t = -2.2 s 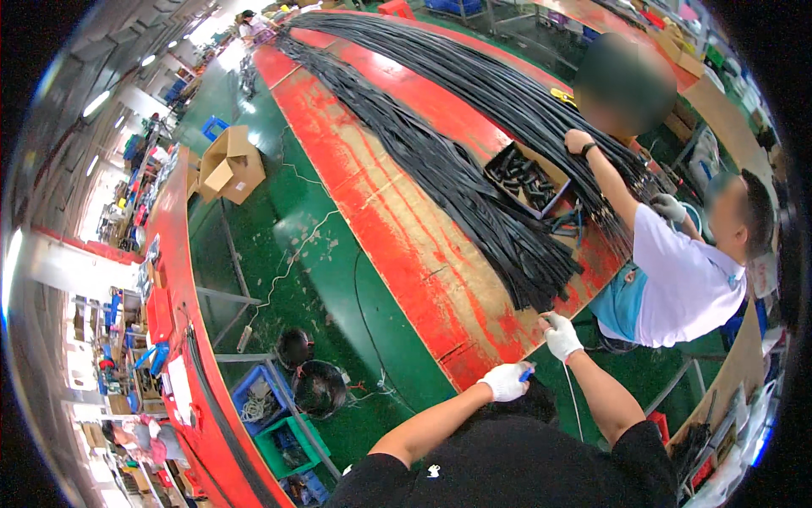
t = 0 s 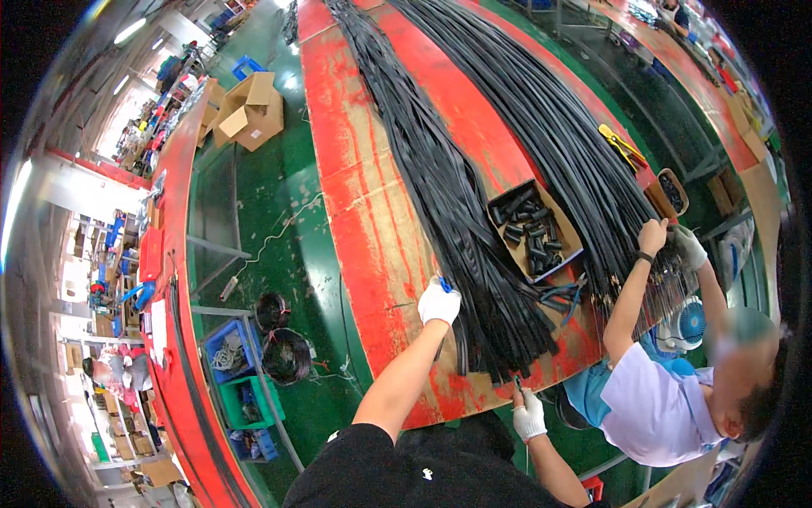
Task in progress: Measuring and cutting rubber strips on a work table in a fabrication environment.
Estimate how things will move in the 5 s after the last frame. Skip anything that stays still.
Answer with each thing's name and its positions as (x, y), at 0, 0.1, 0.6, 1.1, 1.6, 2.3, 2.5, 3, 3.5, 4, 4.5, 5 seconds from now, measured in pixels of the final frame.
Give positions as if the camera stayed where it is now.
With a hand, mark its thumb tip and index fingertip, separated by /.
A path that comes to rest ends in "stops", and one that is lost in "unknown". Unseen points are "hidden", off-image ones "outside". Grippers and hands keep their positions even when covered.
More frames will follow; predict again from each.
blue air blow gun: (445, 286) (443, 287) (445, 283) (450, 264) (393, 302) (421, 349) (443, 366) (455, 348) (446, 397) (421, 395) stops
long black rubber strip: hidden hidden (439, 268) (433, 246) (370, 215) (369, 243) (375, 265) (370, 258) (384, 283) (402, 312) (399, 305) (401, 300)
thin metal pull wire: (524, 438) (523, 433) (525, 437) (526, 437) (517, 440) (482, 448) (475, 462) (453, 477) (465, 476) (477, 507) (469, 489) (464, 482)
left hand: (452, 290)/(439, 284) (451, 292)/(437, 283) (452, 285)/(440, 280) (459, 269)/(444, 264) (402, 305)/(400, 296) (426, 356)/(419, 348) (441, 370)/(438, 357) (455, 354)/(446, 342) (447, 405)/(445, 386) (426, 399)/(429, 381) stops
right hand: (516, 392)/(516, 396) (515, 392)/(515, 395) (517, 393)/(517, 394) (516, 393)/(516, 397) (507, 391)/(508, 392) (475, 456)/(479, 454) (468, 467)/(472, 464) (449, 483)/(454, 480) (462, 482)/(466, 478) (451, 471)/(454, 466) (443, 453)/(444, 449) (440, 446)/(440, 441)

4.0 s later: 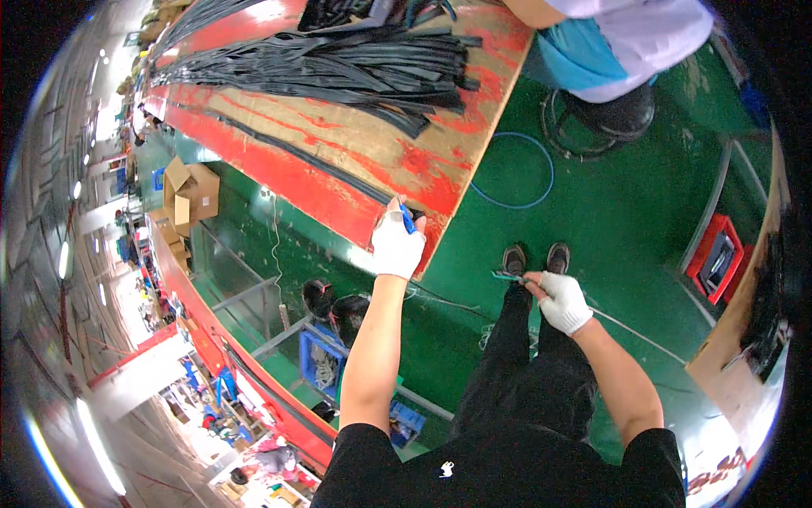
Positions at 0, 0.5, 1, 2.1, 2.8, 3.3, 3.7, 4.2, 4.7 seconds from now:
blue air blow gun: (407, 218) (404, 219) (410, 215) (389, 217) (384, 219) (411, 217) (429, 218) (427, 218) (408, 210)
long black rubber strip: (311, 160) (313, 161) (306, 155) (311, 160) (311, 158) (318, 162) (308, 155) (284, 147) (268, 146)
thin metal pull wire: (603, 316) (574, 297) (561, 292) (557, 283) (552, 280) (546, 283) (557, 281) (554, 298) (542, 303)
left hand: (420, 220)/(399, 196) (411, 224)/(399, 198) (417, 224)/(399, 199) (404, 222)/(397, 198) (397, 219)/(386, 193) (414, 220)/(402, 191) (428, 224)/(413, 202) (424, 220)/(413, 202) (410, 215)/(400, 195)
right hand: (528, 287)/(528, 278) (496, 268)/(497, 263) (484, 262)/(485, 258) (465, 245)/(467, 248) (445, 230)/(451, 234) (439, 228)/(450, 237) (462, 239)/(470, 237) (584, 321)/(587, 322) (563, 322)/(566, 326)

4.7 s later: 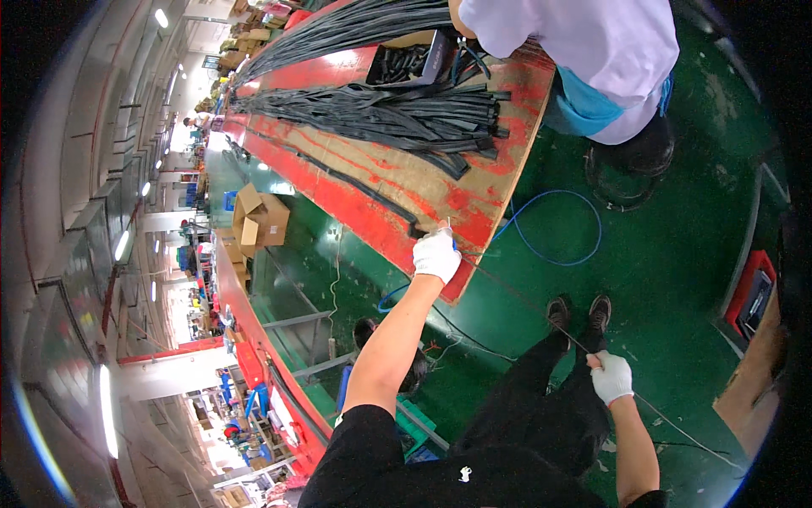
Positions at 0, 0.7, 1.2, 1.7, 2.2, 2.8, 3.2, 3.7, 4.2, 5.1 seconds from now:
blue air blow gun: (453, 243) (435, 273) (441, 276) (443, 277) (449, 276) (449, 278) (446, 277) (461, 289) (477, 290) (486, 287)
long black rubber strip: (340, 177) (363, 186) (371, 190) (372, 191) (377, 191) (377, 188) (378, 189) (382, 206) (360, 201) (347, 205)
thin metal pull wire: (571, 338) (556, 334) (555, 338) (553, 341) (553, 344) (554, 349) (554, 349) (559, 348) (590, 352) (604, 360)
left hand: (455, 247)/(448, 229) (444, 272)/(420, 251) (448, 287)/(415, 256) (451, 289)/(417, 254) (456, 288)/(416, 258) (454, 288)/(416, 260) (454, 287)/(418, 261) (462, 295)/(439, 263) (480, 300)/(455, 267) (483, 293)/(461, 267)
right hand: (590, 356)/(594, 362) (582, 353)/(586, 359) (582, 359)/(587, 363) (581, 362)/(585, 366) (579, 364)/(584, 365) (578, 366)/(582, 366) (579, 367)/(584, 368) (578, 362)/(582, 364) (628, 378)/(631, 384) (663, 419)/(662, 422)

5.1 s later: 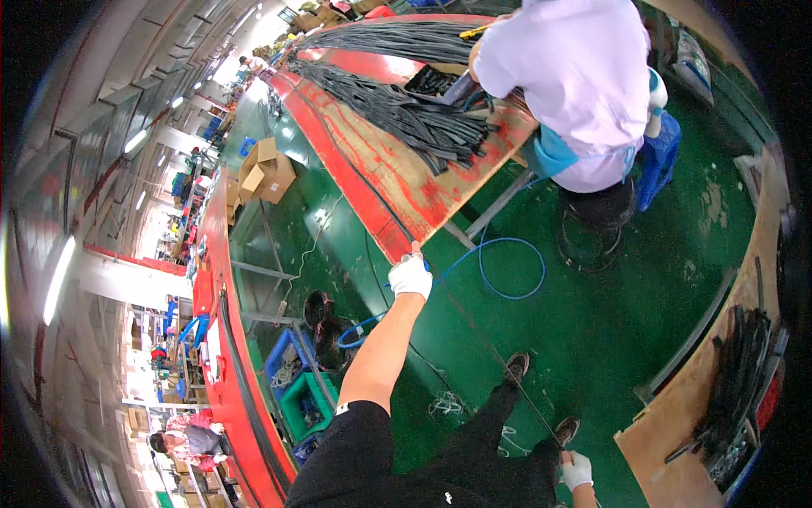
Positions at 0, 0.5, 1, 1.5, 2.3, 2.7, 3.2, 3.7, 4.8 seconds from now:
blue air blow gun: (426, 267) (451, 296) (459, 301) (466, 306) (455, 298) (456, 300) (462, 303) (467, 303) (480, 318)
long black rubber strip: (349, 163) (371, 187) (392, 190) (397, 197) (380, 190) (380, 192) (391, 196) (397, 195) (385, 183)
thin metal pull wire: (514, 378) (524, 388) (533, 396) (544, 397) (540, 423) (541, 420) (552, 419) (548, 422) (554, 411)
left hand: (422, 270)/(413, 243) (450, 303)/(437, 272) (456, 309)/(447, 276) (464, 313)/(453, 280) (455, 305)/(442, 277) (451, 306)/(442, 278) (459, 308)/(448, 281) (467, 307)/(455, 280) (477, 323)/(472, 293)
right hand: (561, 453)/(561, 460) (573, 462)/(574, 472) (568, 455)/(566, 465) (573, 448)/(574, 448) (584, 493)/(585, 496) (572, 464)/(566, 470) (572, 450)/(572, 452) (570, 456)/(570, 456) (568, 442)/(570, 445)

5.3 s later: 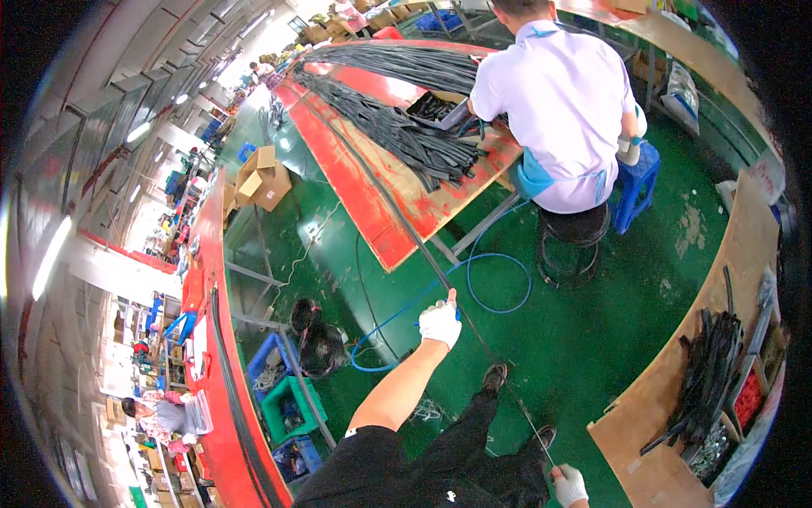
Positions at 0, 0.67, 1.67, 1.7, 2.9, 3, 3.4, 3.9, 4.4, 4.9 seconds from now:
blue air blow gun: (457, 314) (450, 303) hidden hidden hidden hidden (453, 297) (445, 299) (440, 291) (416, 234)
long black rubber strip: (381, 190) (357, 173) (356, 173) (353, 172) (365, 156) (363, 165) (377, 179) (388, 197) (374, 183) (337, 139)
thin metal pull wire: (523, 409) (481, 341) (478, 312) (477, 312) hidden hidden hidden hidden hidden hidden
left hand: (451, 318)/(452, 290) (442, 305)/(446, 281) (459, 299)/(462, 284) (453, 305)/(456, 290) (459, 282)/(460, 272) (447, 287)/(449, 272) (452, 308)/(439, 271) (445, 310)/(430, 279) (439, 297)/(428, 267) (419, 238)/(402, 220)
right hand: (556, 469)/(552, 475) (495, 368)/(493, 377) (483, 313)/(486, 319) (478, 322)/(483, 327) (470, 284)/(474, 290) (458, 283)/(464, 292) (454, 281)/(453, 280) (456, 289)/(458, 283) (444, 275)/(445, 273) (415, 228)/(419, 230)

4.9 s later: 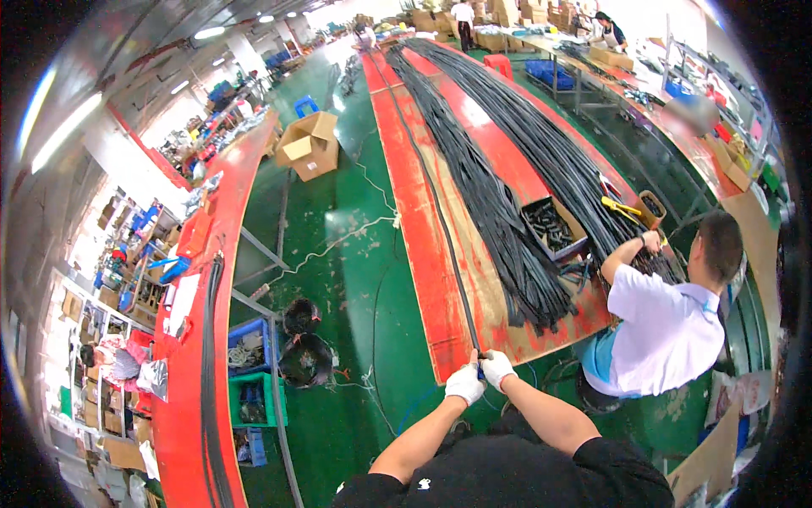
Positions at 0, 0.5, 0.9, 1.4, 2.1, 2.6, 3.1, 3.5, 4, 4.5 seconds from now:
long black rubber strip: (440, 216) (445, 246) (437, 217) (433, 216) (434, 217) (432, 222) (434, 222) (435, 223) (444, 225) (444, 230)

